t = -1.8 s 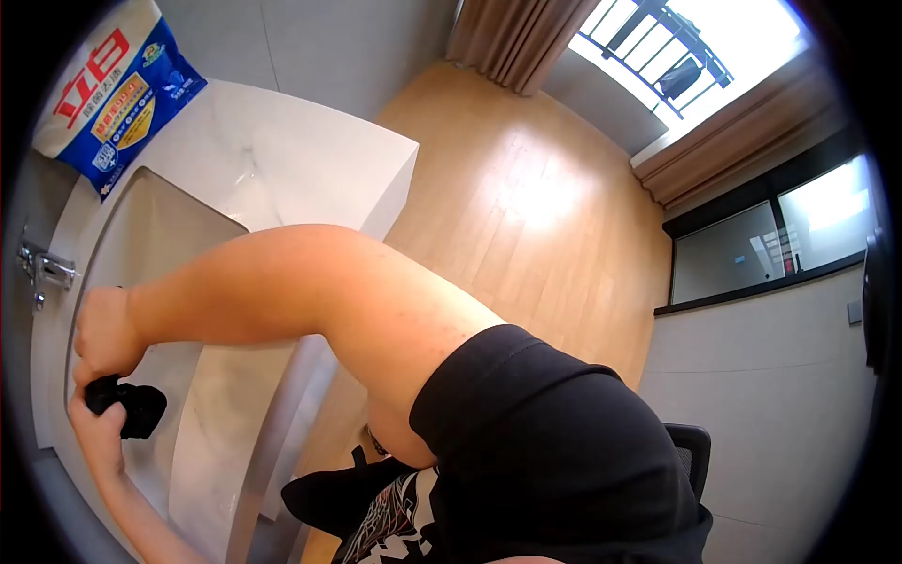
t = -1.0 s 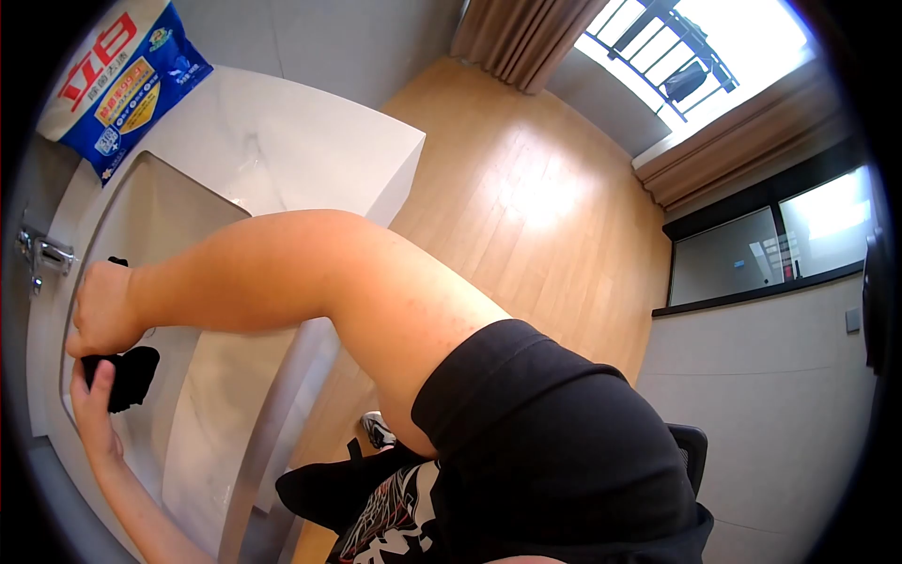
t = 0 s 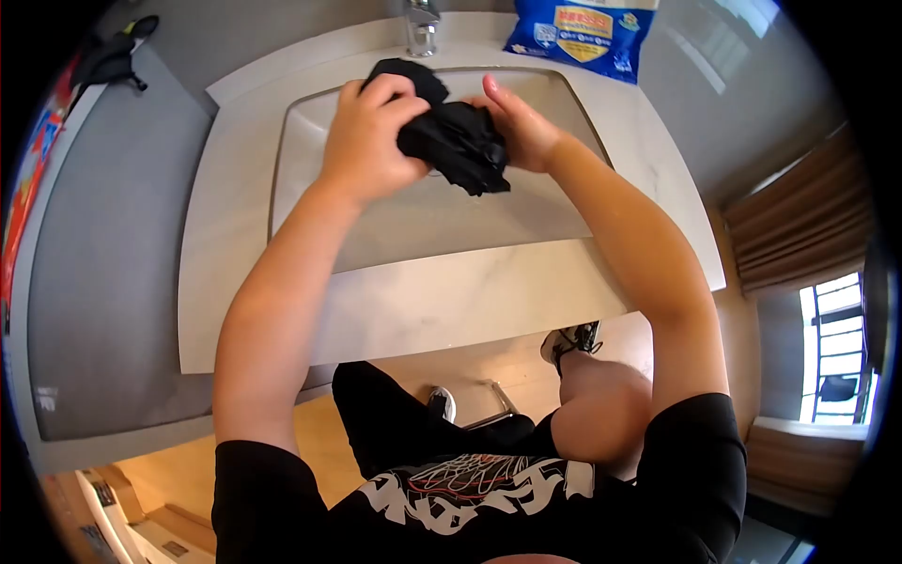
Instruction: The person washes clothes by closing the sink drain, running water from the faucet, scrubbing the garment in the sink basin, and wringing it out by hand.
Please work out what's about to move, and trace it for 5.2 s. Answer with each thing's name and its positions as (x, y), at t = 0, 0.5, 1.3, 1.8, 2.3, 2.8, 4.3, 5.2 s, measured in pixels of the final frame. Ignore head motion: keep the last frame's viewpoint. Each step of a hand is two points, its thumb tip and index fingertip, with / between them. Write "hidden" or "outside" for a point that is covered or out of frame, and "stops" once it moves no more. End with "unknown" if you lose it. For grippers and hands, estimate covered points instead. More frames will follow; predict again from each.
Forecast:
black garment: (448, 134) (449, 143) (440, 160) (439, 183) (436, 167) (442, 128) (460, 181) (464, 201)
left hand: (420, 152)/(425, 111) (425, 157)/(443, 129) (433, 180)/(427, 173) (438, 191)/(437, 182) (444, 183)/(435, 177) (402, 132)/(401, 102) (450, 189)/(455, 176) (447, 193)/(458, 186)
right hand: (482, 77)/(441, 112) (462, 199)/(455, 180) (451, 140)/(443, 118) (454, 133)/(437, 113) (453, 124)/(431, 93) (509, 44)/(453, 80) (467, 134)/(456, 116) (449, 125)/(457, 103)

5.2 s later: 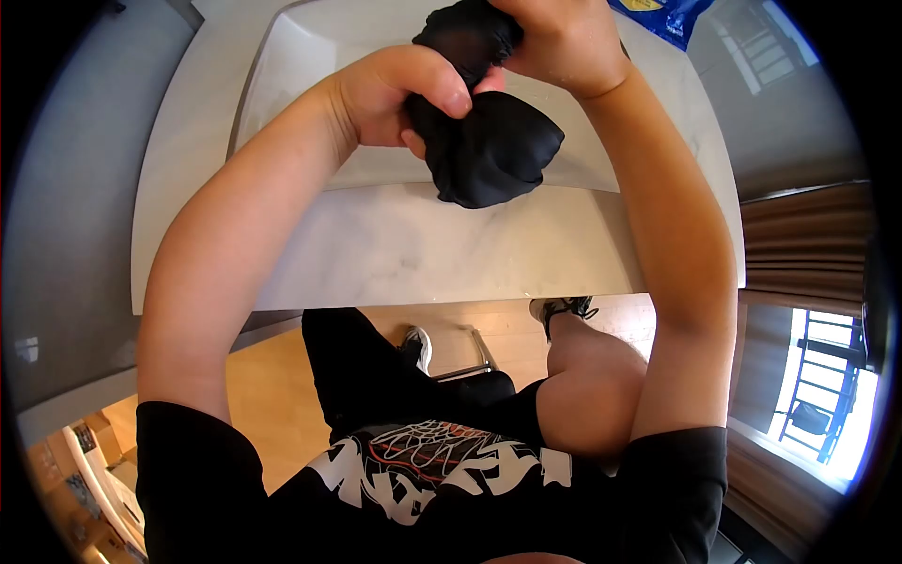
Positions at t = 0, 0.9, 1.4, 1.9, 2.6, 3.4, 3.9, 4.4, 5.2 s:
black garment: (476, 116) (485, 75) outside outside outside outside outside outside outside
left hand: (456, 101)/(471, 96) (472, 90)/(480, 79) outside outside outside outside outside outside outside
right hand: (470, 21)/outside (500, 5)/outside (503, 31)/(503, 15) (474, 91)/(455, 90) (473, 90)/(451, 80) (475, 92)/(442, 83) (484, 92)/(444, 81) (481, 93)/(444, 81) (475, 98)/(451, 81)

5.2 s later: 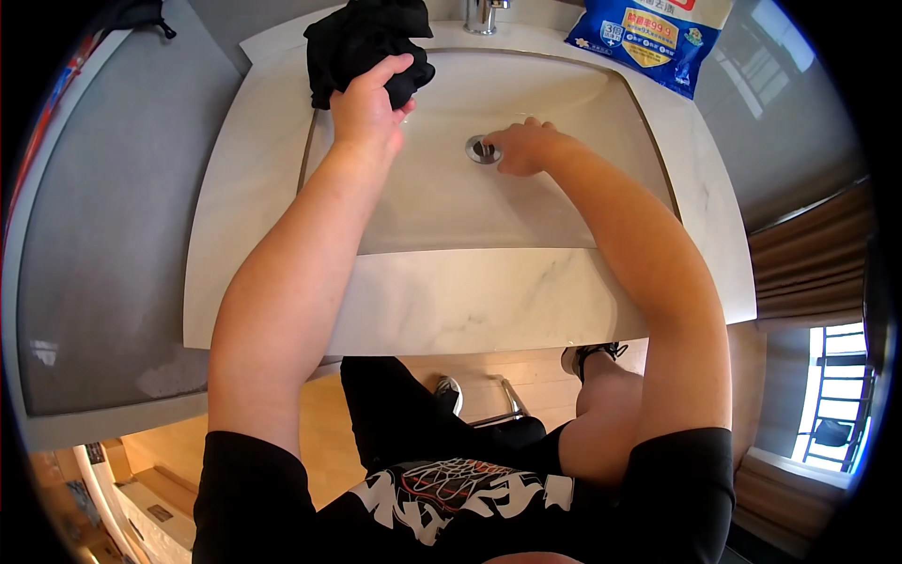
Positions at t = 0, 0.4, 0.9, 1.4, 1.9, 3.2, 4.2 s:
black garment: (364, 42) (367, 44) (375, 42) (378, 43) (382, 46) (368, 43) (374, 45)

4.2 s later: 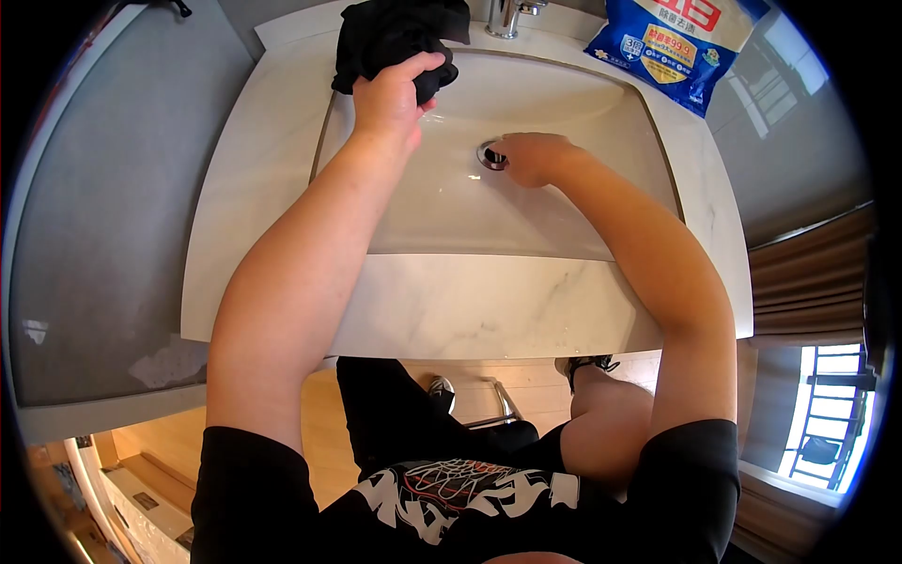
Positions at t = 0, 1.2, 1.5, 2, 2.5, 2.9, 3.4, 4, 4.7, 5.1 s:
black garment: (399, 39) (404, 39) (403, 37) (471, 60) (508, 154) (505, 157) (498, 160) (512, 139) (499, 158) (493, 137)
left hand: (438, 56)/(416, 49) (441, 57)/(420, 53) (443, 57)/(419, 52) (484, 108)/(453, 68) (478, 179)/(458, 154) (479, 174)/(457, 153) (483, 172)/(457, 145) (458, 132)/(451, 118) (502, 178)/(489, 102) (473, 113)/(483, 87)
right hand: (521, 166)/(507, 165) (529, 171)/(511, 162) (525, 170)/(512, 165) (536, 145)/(525, 137) outside (586, 1)/outside (502, 177)/(504, 158) (522, 97)/(539, 100) (496, 147)/(501, 141) (497, 129)/(511, 95)

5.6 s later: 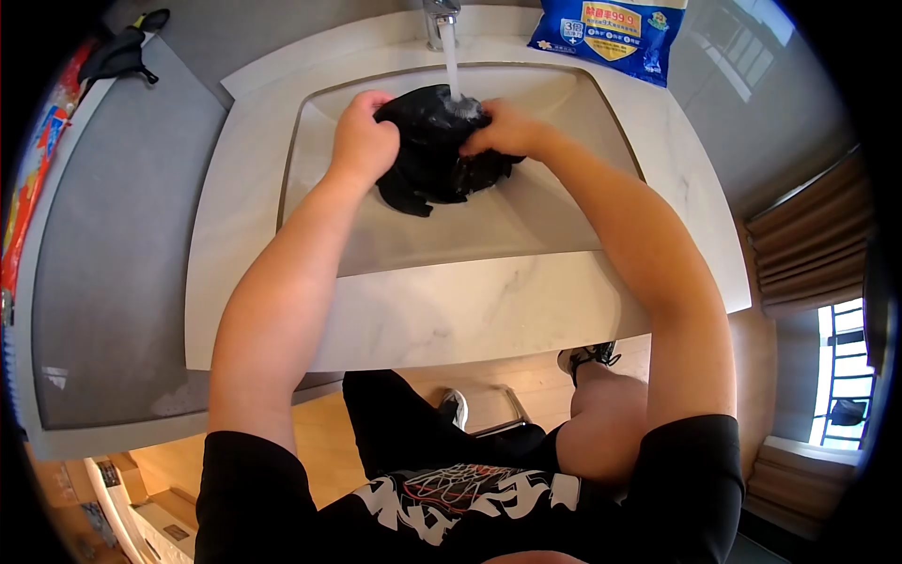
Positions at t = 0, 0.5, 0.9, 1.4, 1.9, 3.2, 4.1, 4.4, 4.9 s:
black garment: (434, 147) (454, 165) (447, 178) (448, 175) (449, 180) (454, 160) (452, 178) (456, 161) (461, 164)
left hand: (384, 120)/(388, 101) (419, 222)/(426, 190) (405, 199)/(408, 167) (435, 188)/(432, 192) (390, 150)/(393, 133) (405, 133)/(398, 121) (394, 164)/(404, 153) (387, 150)/(385, 131) (451, 199)/(428, 147)
right hand: (465, 153)/(467, 132) (485, 179)/(481, 145) (490, 159)/(493, 148) (479, 203)/(468, 164) (477, 143)/(489, 137) (482, 138)/(501, 108) (463, 148)/(491, 146) (496, 134)/(496, 98) (471, 197)/(474, 140)

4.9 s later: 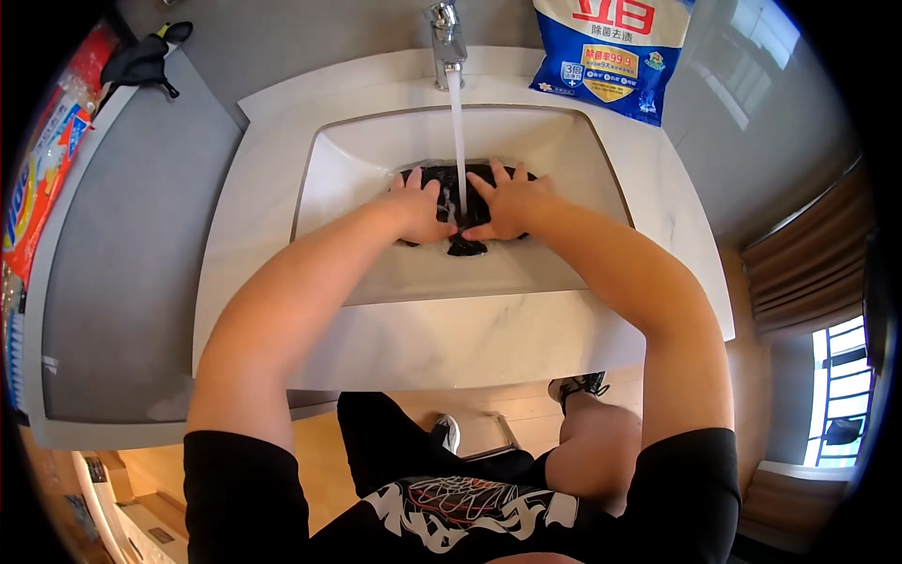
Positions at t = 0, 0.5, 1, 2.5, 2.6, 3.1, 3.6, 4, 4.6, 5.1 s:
black garment: (461, 202) (456, 203) (452, 196) (462, 197) (461, 197) (467, 178) (463, 191) (460, 189) (467, 190) (459, 190)
left hand: (450, 235)/(431, 183) (452, 237)/(449, 190) (429, 231)/(412, 168) (453, 234)/(444, 182) (450, 226)/(444, 189) (430, 212)/(406, 174) (457, 237)/(453, 178) (456, 232)/(447, 181) (419, 183)/(425, 169) (446, 207)/(446, 171)
right hand: (469, 234)/(475, 179) (484, 215)/(471, 191) (497, 229)/(487, 164) (472, 227)/(471, 178) (476, 222)/(473, 181) (496, 203)/(510, 147) (480, 222)/(470, 176) (486, 212)/(468, 176) (480, 175)/(492, 172) (471, 210)/(465, 184)

